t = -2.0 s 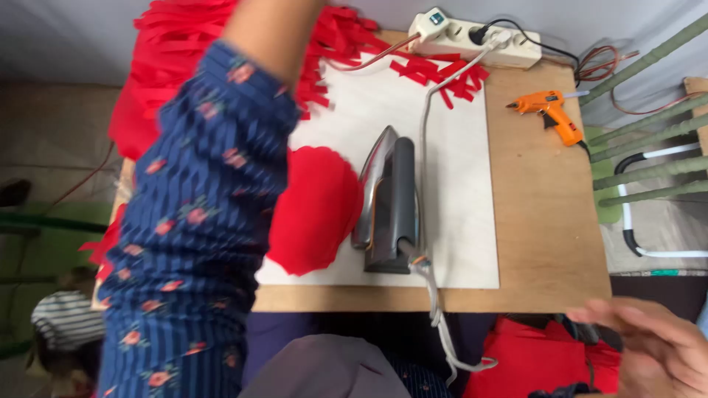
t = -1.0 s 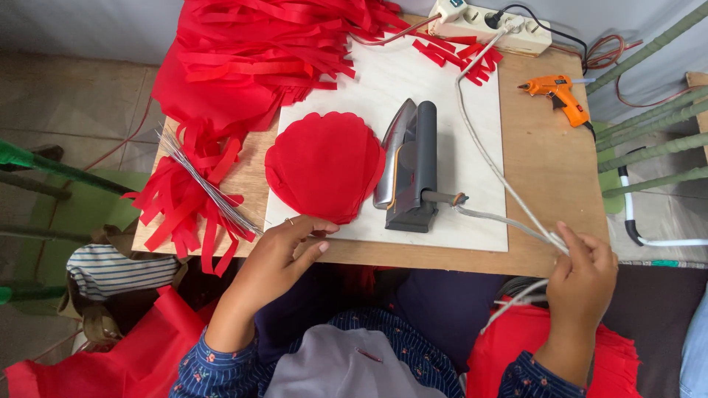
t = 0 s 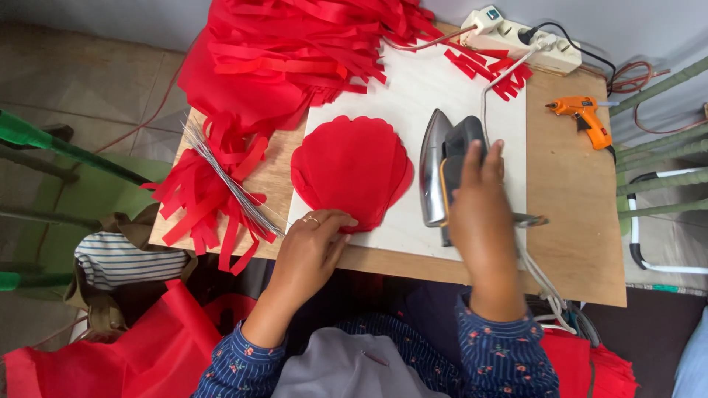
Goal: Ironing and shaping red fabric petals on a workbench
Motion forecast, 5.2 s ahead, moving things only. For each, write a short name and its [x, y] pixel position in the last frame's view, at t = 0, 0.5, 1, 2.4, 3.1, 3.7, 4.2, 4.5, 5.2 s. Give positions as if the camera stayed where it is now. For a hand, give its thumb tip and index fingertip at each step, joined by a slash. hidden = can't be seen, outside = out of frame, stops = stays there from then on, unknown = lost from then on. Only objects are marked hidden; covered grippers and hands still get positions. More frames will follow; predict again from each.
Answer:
gray electric iron: [454, 177] [486, 188] [476, 190] stops
left hand: [349, 239]/[353, 225] [350, 211]/[355, 198] [348, 194]/[357, 180] [355, 189]/[363, 178] [349, 194]/[356, 181] stops
right hand: [462, 196]/[476, 143] [523, 208]/[526, 143] [503, 201]/[517, 134] [501, 185]/[536, 130] [492, 201]/[511, 138] [502, 202]/[511, 136] [486, 196]/[518, 142] [498, 175]/[535, 125] [518, 200]/[514, 133]

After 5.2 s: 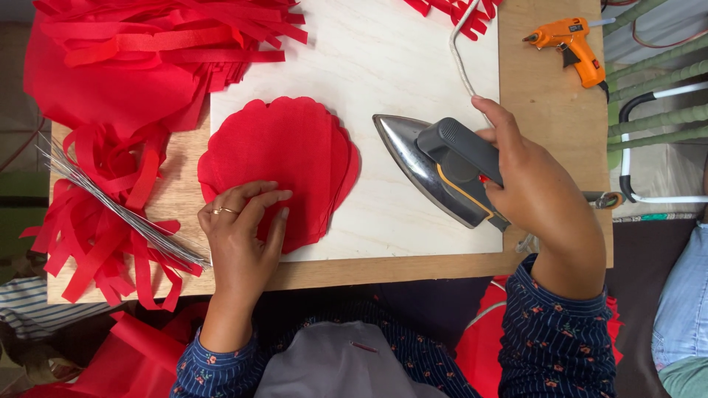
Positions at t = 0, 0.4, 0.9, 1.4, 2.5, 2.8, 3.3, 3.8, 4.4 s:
left hand: [280, 210]/[287, 194] [284, 206]/[289, 191] [285, 209]/[290, 193] [298, 207]/[303, 195] stops
right hand: [488, 186]/[477, 101] [484, 182]/[476, 100] [480, 177]/[475, 103] [503, 173]/[514, 106] [480, 180]/[481, 97] [475, 178]/[482, 106] [476, 179]/[479, 117] [468, 185]/[476, 123] [467, 185]/[478, 123]

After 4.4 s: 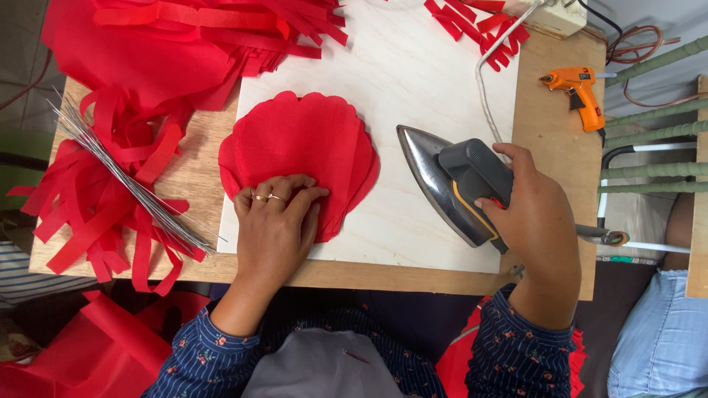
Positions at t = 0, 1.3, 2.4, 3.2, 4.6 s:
gray electric iron: [460, 186] [460, 188] [481, 165] [494, 174] [494, 174]
stack of red fabric petals: [299, 161] [299, 161] [321, 172] [335, 176] [336, 192]
left hand: [316, 202]/[323, 191] [317, 203]/[323, 192] [291, 194]/[267, 157] [299, 217]/[270, 158] [293, 205]/[263, 137]
right hand: [480, 205]/[499, 148] [477, 202]/[499, 149] [503, 143]/[506, 119] [340, 190]/[391, 120] [391, 192]/[407, 158]

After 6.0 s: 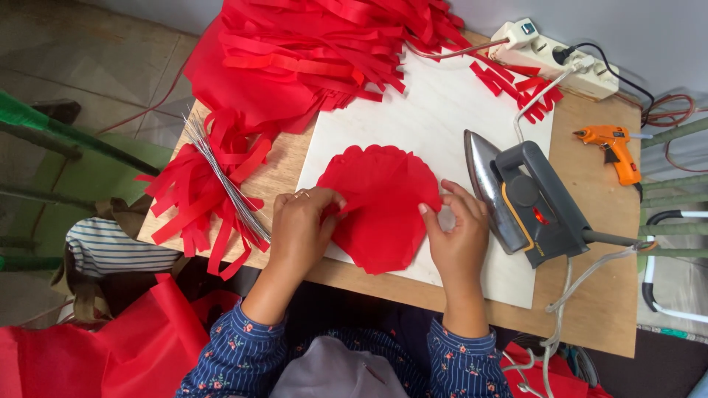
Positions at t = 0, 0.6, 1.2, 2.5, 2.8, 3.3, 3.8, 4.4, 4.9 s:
stack of red fabric petals: [379, 206] [375, 168] stops
thin bunch of red fabric petals: hidden [387, 251] [377, 180] [363, 212] [361, 213] [364, 212] [390, 230] [396, 227] [388, 220]
left hand: [337, 220]/[339, 207] [365, 206]/[363, 147] [356, 173]/[368, 165] [360, 161]/[363, 153] [357, 158]/[363, 154] [364, 171]/[364, 159] [389, 197]/[392, 186] [376, 221]/[376, 196] [368, 202]/[361, 189]
right hand: [423, 202]/[435, 201] [423, 224]/[436, 233] [504, 211]/[535, 174] [364, 226]/[369, 186] [363, 230]/[367, 188] [363, 229]/[367, 189] [413, 220]/[428, 200] [455, 228]/[464, 214] [527, 209]/[557, 154]

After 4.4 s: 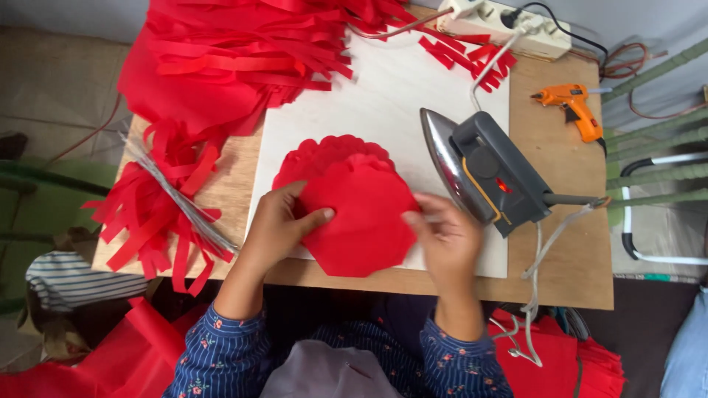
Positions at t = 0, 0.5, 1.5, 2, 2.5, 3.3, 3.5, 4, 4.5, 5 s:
gray electric iron: [483, 171] [475, 162] [472, 158] [477, 153] [474, 157] [473, 153] [469, 151] stops
left hand: [334, 215]/[332, 190] [328, 196]/[319, 184] [331, 197]/[324, 180] [330, 197]/[324, 180] [330, 198]/[322, 183] [331, 198]/[325, 180] [329, 199]/[324, 182] [328, 204]/[318, 190] stops
right hand: [416, 210]/[422, 195] [487, 181]/[508, 121] [479, 176]/[516, 119] [505, 152]/[533, 107] [500, 171]/[508, 117] [490, 176]/[504, 121] [480, 174]/[505, 121] stops

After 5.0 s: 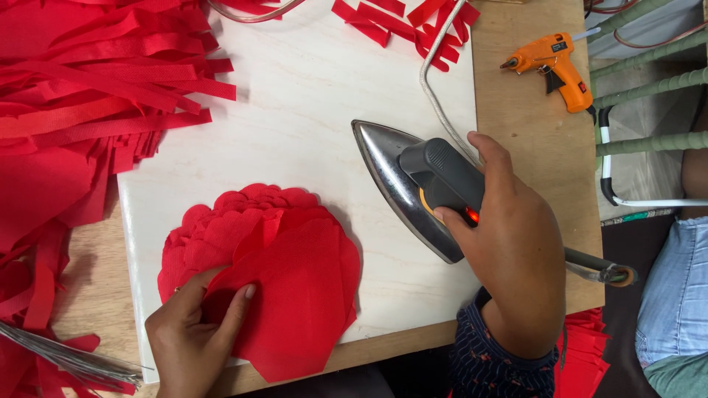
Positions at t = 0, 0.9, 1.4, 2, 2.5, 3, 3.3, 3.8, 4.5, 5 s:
right hand: [440, 214]/[475, 139] [439, 217]/[476, 139] [440, 217]/[475, 140] [439, 216]/[475, 140] [441, 216]/[474, 140] [454, 209]/[476, 121] [439, 216]/[467, 133] [439, 217]/[476, 126] [435, 214]/[459, 136] [443, 225]/[468, 127]

